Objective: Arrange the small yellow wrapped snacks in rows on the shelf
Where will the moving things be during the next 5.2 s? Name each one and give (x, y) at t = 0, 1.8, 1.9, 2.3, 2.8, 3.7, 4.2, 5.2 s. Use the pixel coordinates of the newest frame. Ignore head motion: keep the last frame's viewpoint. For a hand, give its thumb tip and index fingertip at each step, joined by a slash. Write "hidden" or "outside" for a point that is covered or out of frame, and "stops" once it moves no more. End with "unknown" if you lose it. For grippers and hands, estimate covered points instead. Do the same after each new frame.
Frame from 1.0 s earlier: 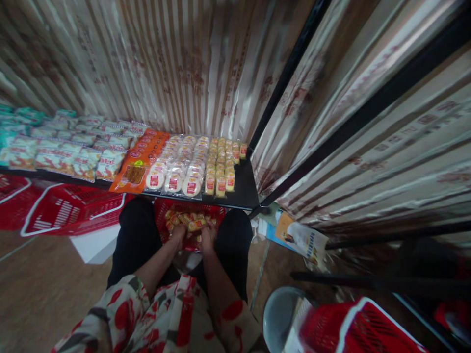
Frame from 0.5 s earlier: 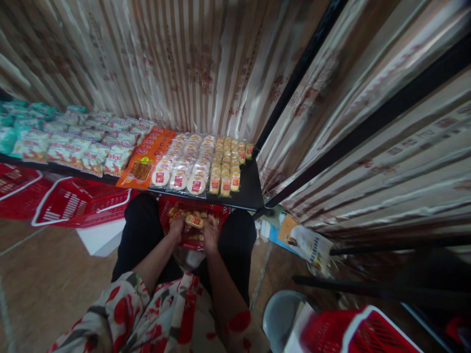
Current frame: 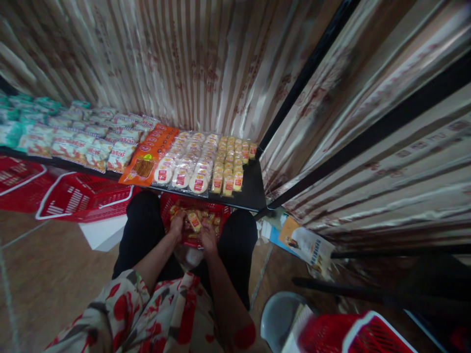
small yellow wrapped snack: (194, 222) (193, 227) (192, 226) (191, 227) (189, 225) (192, 226) (197, 221) (222, 213)
left hand: (187, 212)/(188, 216) (195, 219)/(192, 220) unknown
right hand: (200, 225)/(200, 225) (195, 225)/(194, 225) (195, 225)/(194, 225) (197, 225)/(195, 224) (196, 223)/(194, 221) (195, 226)/(193, 221) (196, 225)/(197, 224) (222, 221)/(223, 214)

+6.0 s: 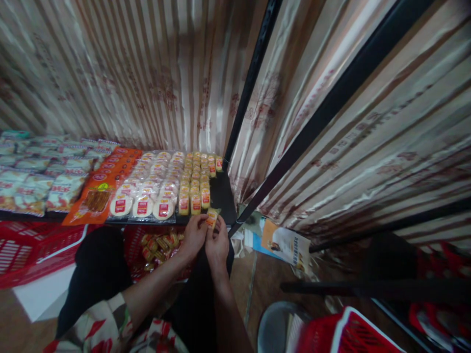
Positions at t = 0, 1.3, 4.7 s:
small yellow wrapped snack: (212, 219) (224, 195) hidden
left hand: (204, 224)/(208, 218) (225, 202)/(228, 200) unknown
right hand: (212, 225)/(218, 216) (222, 207)/(228, 197) unknown

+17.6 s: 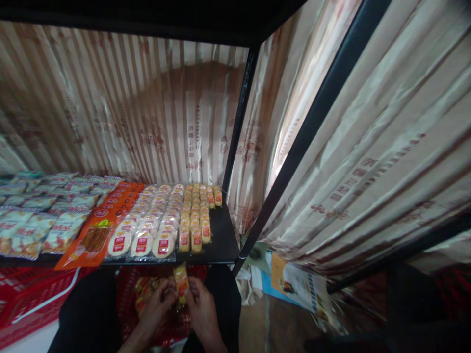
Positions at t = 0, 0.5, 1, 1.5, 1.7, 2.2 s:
small yellow wrapped snack: (181, 282) (209, 257) (219, 236) (224, 228) (224, 227) (225, 222)
left hand: (181, 289)/(177, 289) (208, 264)/(203, 263) (213, 241)/(214, 239) (218, 232)/(223, 232) (218, 230)/(223, 228) (225, 228)/(228, 224)
right hand: (185, 288)/(181, 281) (212, 265)/(211, 256) (218, 246)/(221, 234) (224, 237)/(227, 227) (224, 236)/(227, 226) (224, 233)/(226, 221)

